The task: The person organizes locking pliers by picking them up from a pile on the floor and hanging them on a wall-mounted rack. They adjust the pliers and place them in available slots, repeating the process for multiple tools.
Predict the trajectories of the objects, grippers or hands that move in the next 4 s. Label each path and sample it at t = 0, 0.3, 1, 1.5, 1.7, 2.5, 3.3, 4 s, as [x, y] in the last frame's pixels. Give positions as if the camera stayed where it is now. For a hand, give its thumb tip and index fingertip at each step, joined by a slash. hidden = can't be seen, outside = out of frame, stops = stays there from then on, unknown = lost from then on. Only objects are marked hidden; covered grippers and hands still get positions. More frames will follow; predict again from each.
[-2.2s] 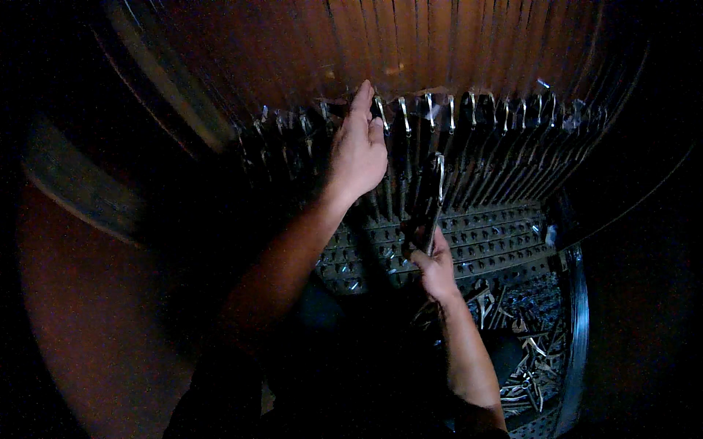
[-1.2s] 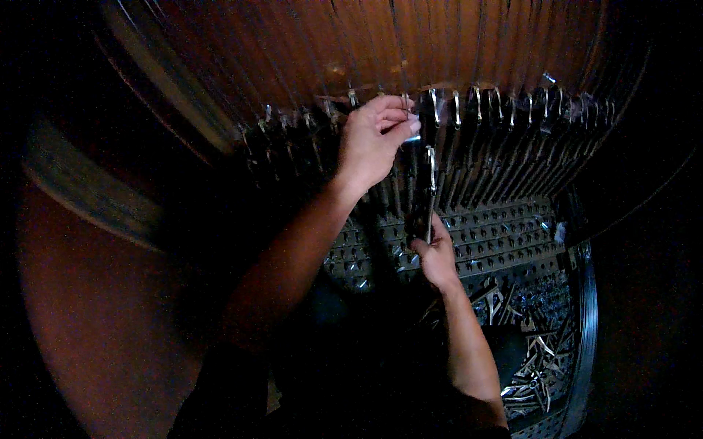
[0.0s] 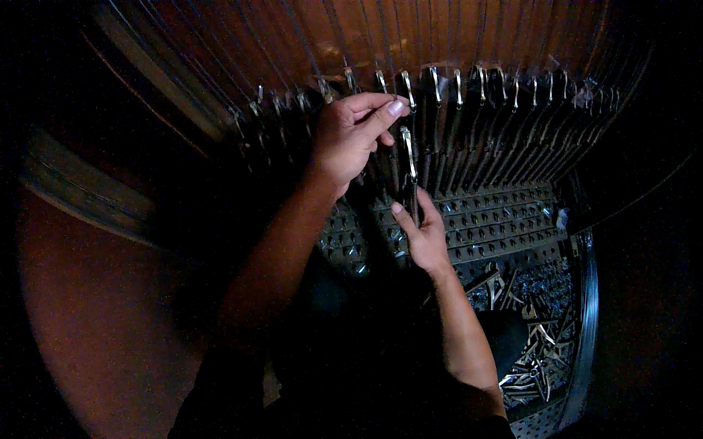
locking pliers with attached spring: [411, 165] [413, 162] [411, 158] [406, 161] [408, 161] [407, 168] [388, 148] [352, 128]
left hand: [399, 104]/[402, 107] [400, 111]/[404, 110] [402, 113]/[407, 113] [397, 113]/[402, 113] [398, 115]/[403, 115] [399, 127]/[403, 125] [407, 189]/[400, 162] [386, 187]/[385, 169]
right hand: [394, 207]/[405, 186] [393, 206]/[405, 185] [389, 201]/[403, 186] [383, 198]/[398, 192] [383, 198]/[397, 193] [387, 197]/[402, 203] [394, 221]/[410, 192] [388, 203]/[392, 191]

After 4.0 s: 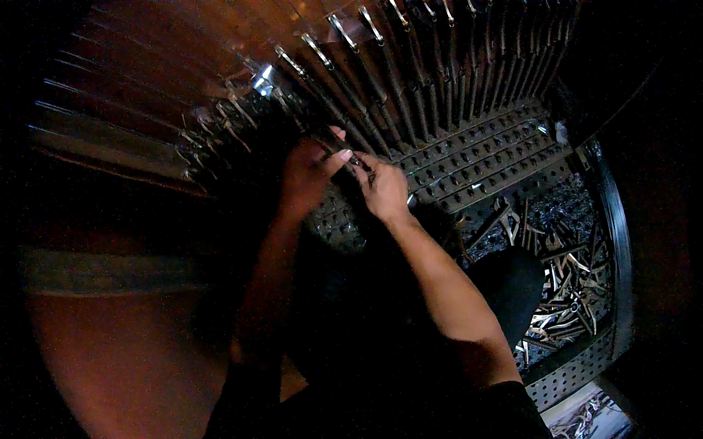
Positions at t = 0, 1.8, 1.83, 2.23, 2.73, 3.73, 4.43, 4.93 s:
left hand: [345, 154]/[340, 135] [371, 271]/[362, 245] [371, 271]/[362, 246] [331, 286]/[325, 261] [277, 291]/[287, 272] unknown
right hand: [360, 169]/[361, 155] [543, 331]/[547, 312] [543, 329]/[547, 309] [532, 338]/[540, 330] outside unknown

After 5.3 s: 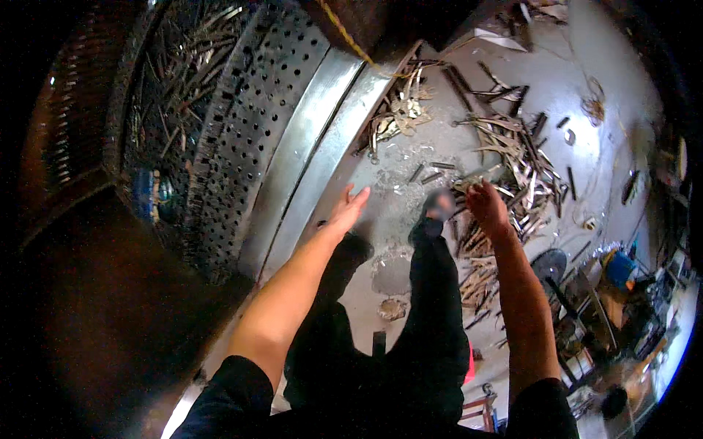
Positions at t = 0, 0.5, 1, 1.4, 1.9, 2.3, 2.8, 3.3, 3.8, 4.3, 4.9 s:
bunch of silver locking pliers: [389, 123] [388, 123] [383, 123] [381, 127] [385, 151] [392, 173] [399, 195] [232, 192] [181, 141] hidden hidden
bunch of locking pliers with rings: [411, 110] [408, 104] [405, 101] [403, 106] [426, 131] [438, 160] [456, 170] [345, 153] [189, 135] hidden hidden
left hand: [367, 189]/[354, 189] [375, 115]/[366, 136] [371, 112]/[363, 122] [375, 118]/[382, 123] [397, 154]/[400, 157] [409, 180]/[409, 188] [428, 207]/[431, 192] [258, 190]/[265, 185] [166, 153]/[177, 144] [192, 210]/[191, 199] [388, 172]/[376, 155]
right hand: [485, 183]/[475, 186] [428, 105]/[424, 110] [402, 102]/[405, 107] [409, 108]/[410, 110] [435, 144]/[432, 147] [445, 176]/[445, 178] [464, 193]/[469, 184] [389, 164]/[389, 135] [202, 121]/[202, 119] [219, 144]/[210, 135] [431, 111]/[438, 95]

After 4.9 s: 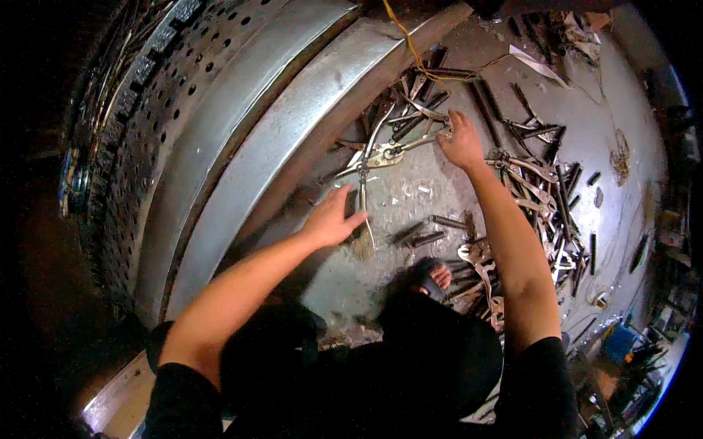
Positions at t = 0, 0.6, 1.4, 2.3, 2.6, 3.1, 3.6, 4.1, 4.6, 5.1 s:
silver locking pliers with ring: [433, 134] [417, 214] [382, 239] [380, 223] [377, 231] [408, 226] [412, 229] [405, 231] [361, 248] [294, 262]
small bunch of silver locking pliers: [376, 158] [372, 157] [368, 155] [367, 176] [340, 179] [330, 225] [366, 227] [373, 211] [351, 214] [262, 241]
left hand: [365, 214]/[350, 185] [377, 154]/[334, 124] [366, 187]/[329, 154] [371, 202]/[352, 198] [348, 200]/[342, 206] [335, 246]/[338, 250] [377, 255]/[376, 257] [394, 252]/[387, 250] [388, 255]/[383, 255] [297, 323]/[289, 307]
right hand: [441, 133]/[455, 111] [433, 226]/[435, 228] [390, 248]/[389, 243] [384, 226]/[388, 223] [385, 241]/[391, 236] [412, 242]/[420, 236] [428, 233]/[423, 225] [423, 275]/[429, 245] [432, 235]/[428, 216] [412, 103]/[416, 96]

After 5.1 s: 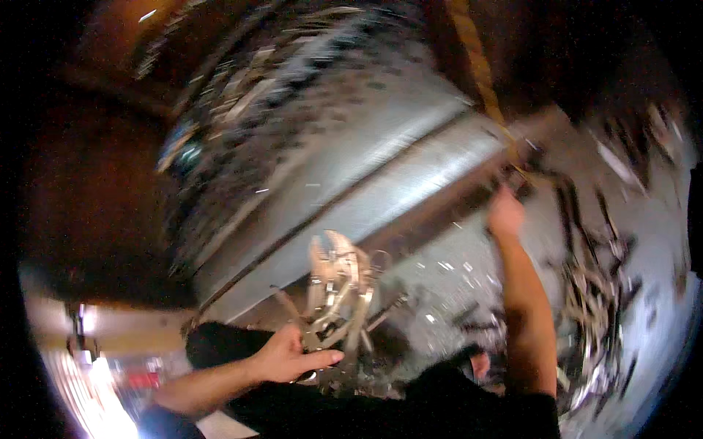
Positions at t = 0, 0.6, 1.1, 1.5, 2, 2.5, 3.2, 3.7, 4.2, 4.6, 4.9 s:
silver locking pliers with ring: [351, 313] [242, 99] hidden hidden hidden hidden hidden hidden hidden hidden hidden
small bunch of silver locking pliers: [332, 285] [212, 96] hidden hidden hidden hidden hidden hidden hidden hidden hidden
single silver locking pliers: [507, 178] [508, 313] [433, 217] [283, 43] hidden hidden hidden hidden hidden hidden hidden
bundle of dark coil springs: hidden hidden hidden hidden [522, 221] [522, 221] [507, 228] [513, 223] [513, 235] [501, 241] [490, 265]
pair of long dark coil springs: [568, 229] [568, 229] [568, 229] [568, 229] [568, 229] [568, 223] [535, 277] [556, 265] stops
handful of dark coil springs: hidden hidden hidden hidden hidden hidden hidden [609, 253] [612, 245] [611, 324] [624, 325]
left hand: [335, 361]/[334, 347] [226, 91]/[238, 94] [208, 92]/[219, 93] [243, 338]/[236, 309] [244, 344]/[240, 320] [444, 315]/[458, 286] [531, 207]/[524, 177] [505, 232]/[493, 216] [494, 254]/[490, 232] [474, 257]/[476, 238] [470, 280]/[469, 277]
right hand: [496, 197]/[501, 190] [534, 332]/[532, 320] [490, 307]/[486, 255] [285, 43]/[280, 48] [433, 318]/[421, 315] [563, 246]/[589, 231] [554, 268]/[555, 257] [561, 325]/[564, 316] [600, 253]/[603, 255] [600, 350]/[611, 343] [608, 347]/[616, 340]

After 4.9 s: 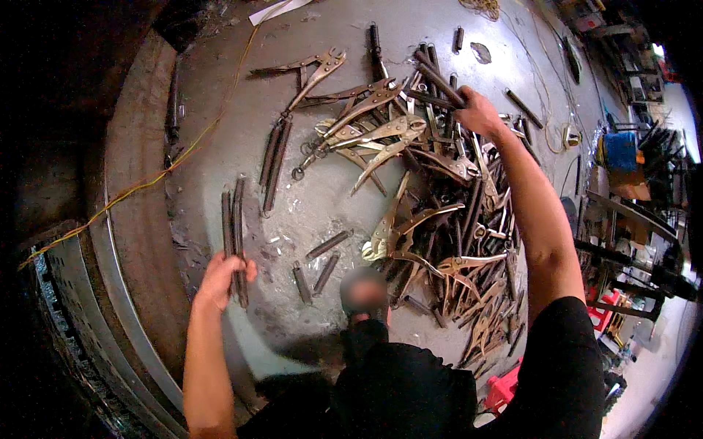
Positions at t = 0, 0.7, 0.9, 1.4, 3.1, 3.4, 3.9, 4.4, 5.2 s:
bundle of dark coil springs: [235, 236] [255, 266] [258, 259] [327, 171] [304, 203] [251, 263] [245, 325] [235, 327] [105, 433]
handful of dark coil springs: [442, 82] [429, 62] [419, 62] [410, 74] hidden hidden hidden hidden hidden
few dark coil springs: hidden hidden hidden hidden [397, 127] [469, 106] [432, 105] [303, 146] hidden
left hand: [242, 262]/[244, 257] [274, 299]/[271, 291] [289, 292]/[283, 281] [370, 196]/[358, 190] [302, 199]/[302, 184] [246, 267]/[257, 250] [260, 329]/[257, 294] [266, 354]/[261, 321] unknown
right hand: [455, 113]/[457, 98] [430, 88]/[442, 85] [425, 90]/[435, 85] [422, 105]/[427, 92] [406, 155]/[408, 134] [449, 127]/[459, 123] [418, 120]/[418, 126] [322, 149]/[330, 149] [136, 435]/[116, 380]

